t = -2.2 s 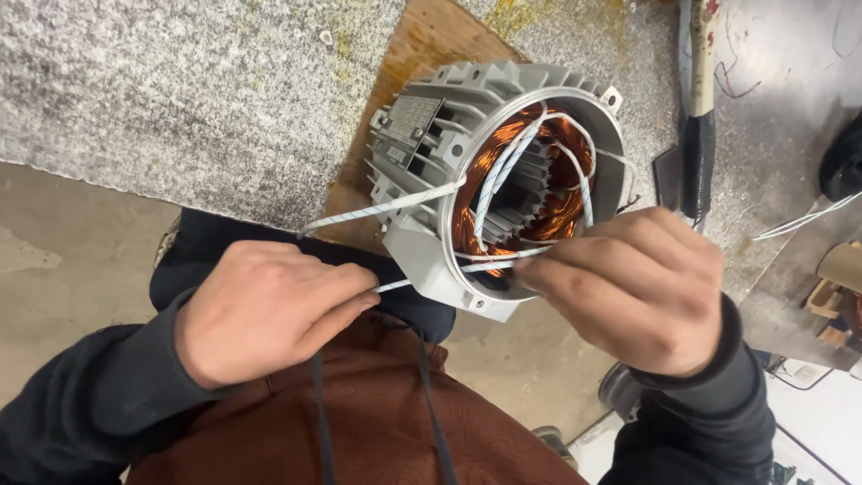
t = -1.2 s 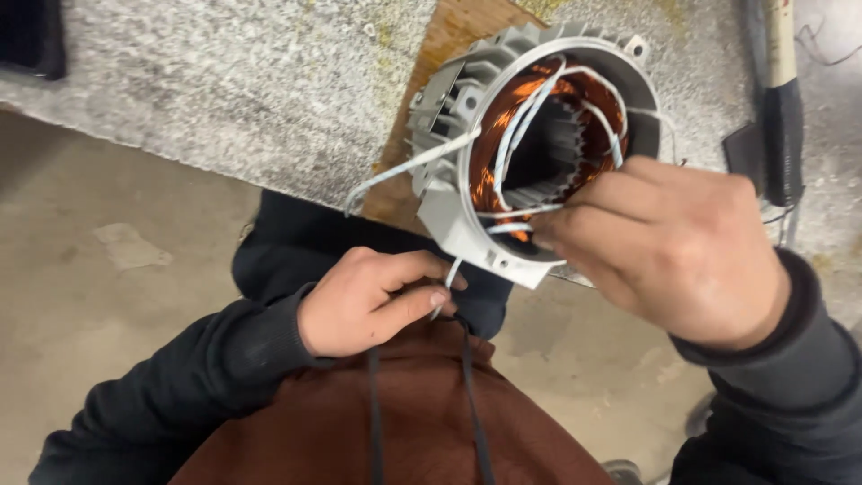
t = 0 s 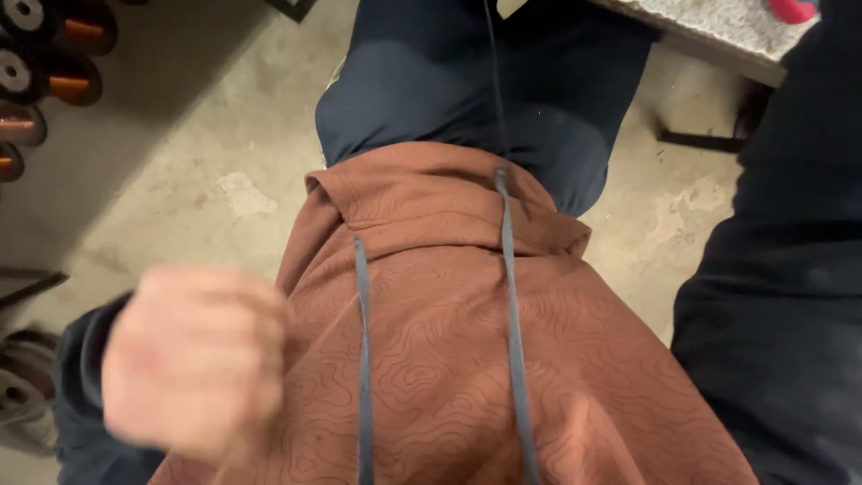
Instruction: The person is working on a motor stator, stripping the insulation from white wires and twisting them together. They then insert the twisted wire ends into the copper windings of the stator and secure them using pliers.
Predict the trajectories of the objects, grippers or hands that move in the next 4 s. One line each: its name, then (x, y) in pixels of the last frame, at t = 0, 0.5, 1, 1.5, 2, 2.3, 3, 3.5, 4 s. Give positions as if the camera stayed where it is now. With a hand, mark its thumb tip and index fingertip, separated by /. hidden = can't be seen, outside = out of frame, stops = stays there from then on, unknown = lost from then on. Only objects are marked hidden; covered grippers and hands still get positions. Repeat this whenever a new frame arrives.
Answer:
long white-sleeved lead wire: hidden hidden (320, 36) (379, 119) (428, 117) (435, 127) (497, 87) (406, 86) (364, 23)
left hand: (276, 399)/(265, 383) (324, 135)/(318, 136) (305, 86)/(314, 50) (366, 180)/(390, 134) (412, 37)/outside (404, 4)/outside outside (428, 2)/outside (346, 72)/(360, 41)

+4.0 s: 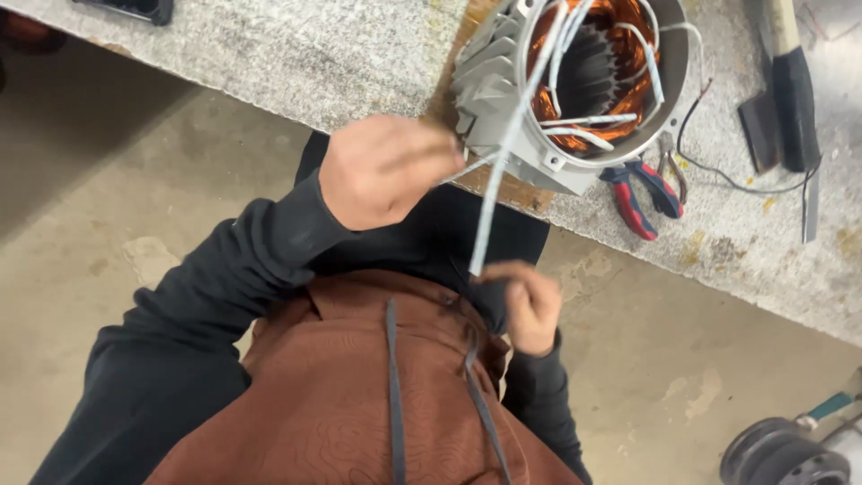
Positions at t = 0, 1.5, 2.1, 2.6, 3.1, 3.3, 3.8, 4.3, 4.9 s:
white-sleeved lead wire: (471, 167) (538, 190) (568, 212) (577, 218) (568, 214) (568, 215) (560, 206) (549, 207) (533, 197)
left hand: (438, 159)/(467, 145) (460, 154)/(481, 159) (462, 149)/(490, 159) (443, 170)/(489, 160) (440, 187)/(492, 157) (442, 204)/(487, 155) (461, 256)/(481, 156) (459, 242)/(481, 159) (466, 233)/(492, 163)
right hand: (505, 278)/(487, 271) (498, 201)/(517, 205) (524, 208)/(542, 223) (531, 204)/(545, 227) (533, 206)/(542, 235) (536, 208)/(544, 232) (529, 206)/(540, 228) (523, 205)/(538, 228) (512, 202)/(528, 220)

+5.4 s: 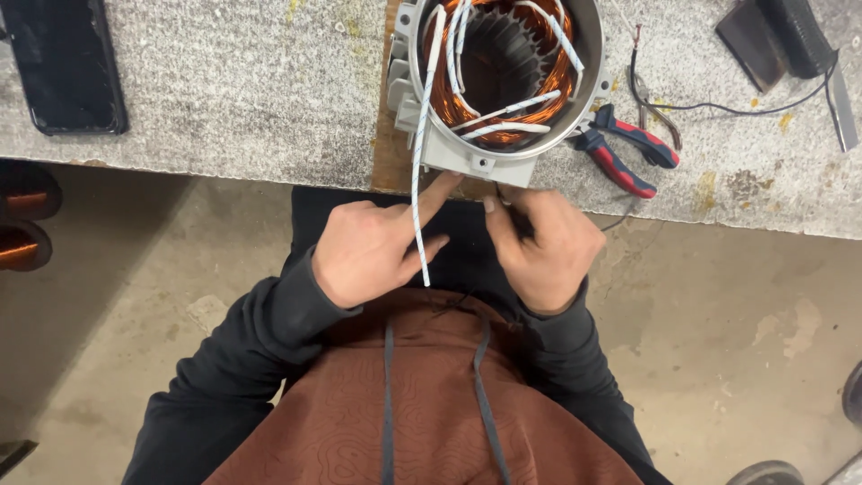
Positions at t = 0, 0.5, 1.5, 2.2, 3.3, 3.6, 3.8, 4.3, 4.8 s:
long white-sleeved lead wire: (418, 151) (433, 147) (449, 180) (603, 110) outside outside outside outside (425, 8)
left hand: (441, 238)/(451, 164) (383, 178)/(397, 138) (426, 129)/(439, 107) (436, 84)/(487, 66) (427, 107)/(451, 80) (428, 113)/(448, 84) (427, 115)/(447, 88) (432, 136)/(432, 102) (438, 152)/(439, 127)
right hand: (493, 202)/(513, 205) (454, 298)/(448, 273) (444, 363)/(434, 318) (764, 35)/outside (632, 57)/(684, 24) (652, 97)/(657, 131) (621, 118)/(635, 148) (599, 52)/(638, 11) (544, 87)/(500, 55)

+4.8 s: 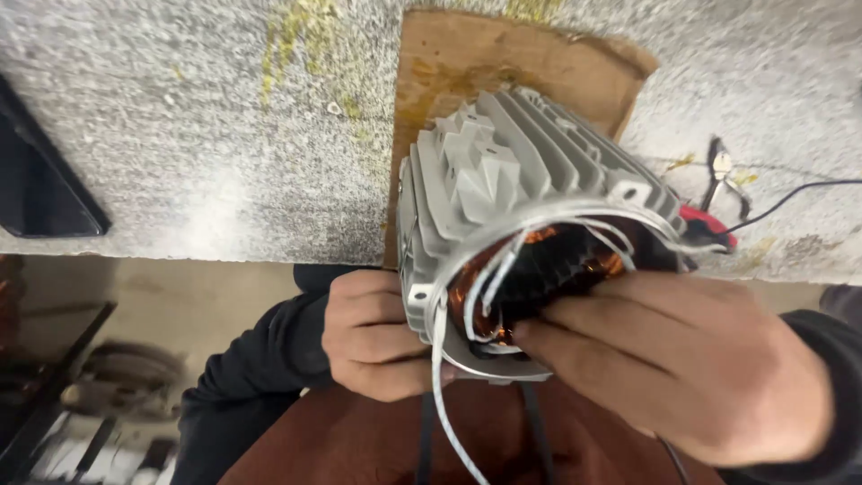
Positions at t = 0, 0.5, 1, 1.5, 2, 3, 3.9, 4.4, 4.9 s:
long white-sleeved lead wire: (438, 391) (442, 395) (456, 398) (403, 388) (391, 377) (391, 385) (379, 382) (366, 382) (372, 380)
left hand: (451, 352)/(452, 361) (442, 344)/(438, 363) (448, 346)/(445, 320) (442, 370)/(447, 343) (434, 366)/(445, 338) (448, 365)/(465, 329) (446, 383)/(469, 350) (421, 346)/(426, 330) (436, 323)/(487, 299)
right hand: (585, 386)/(538, 328) (595, 375)/(564, 370) (618, 461)/(598, 425) (554, 338)/(559, 324) (539, 342)/(529, 317) (592, 388)/(523, 345) (628, 360)/(544, 325) (600, 381)/(551, 313) (628, 389)/(624, 319)

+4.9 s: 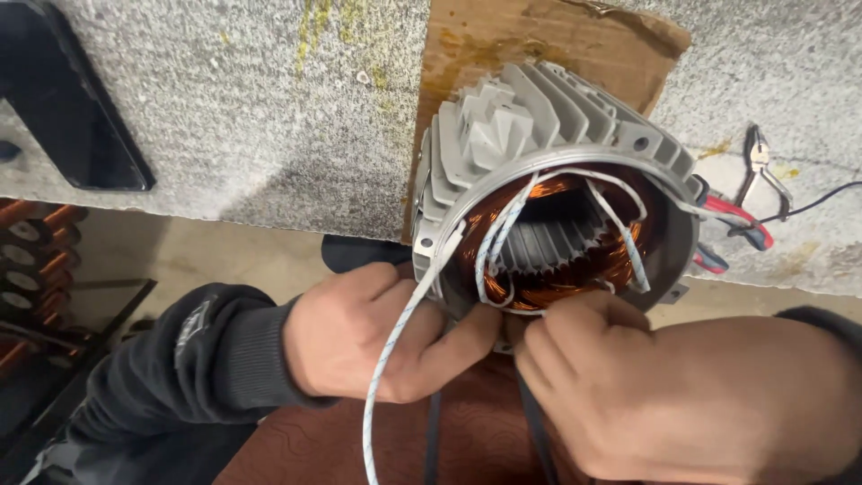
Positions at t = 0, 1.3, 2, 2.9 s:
long white-sleeved lead wire: (379, 370) (428, 380) (461, 393) (424, 380)
left hand: (441, 322)/(490, 304) (463, 309)/(493, 326) (461, 331)/(437, 340) (448, 353)/(452, 326)
right hand: (619, 399)/(620, 332) (624, 441)/(659, 426) (627, 388)/(644, 380) (552, 375)/(567, 369)

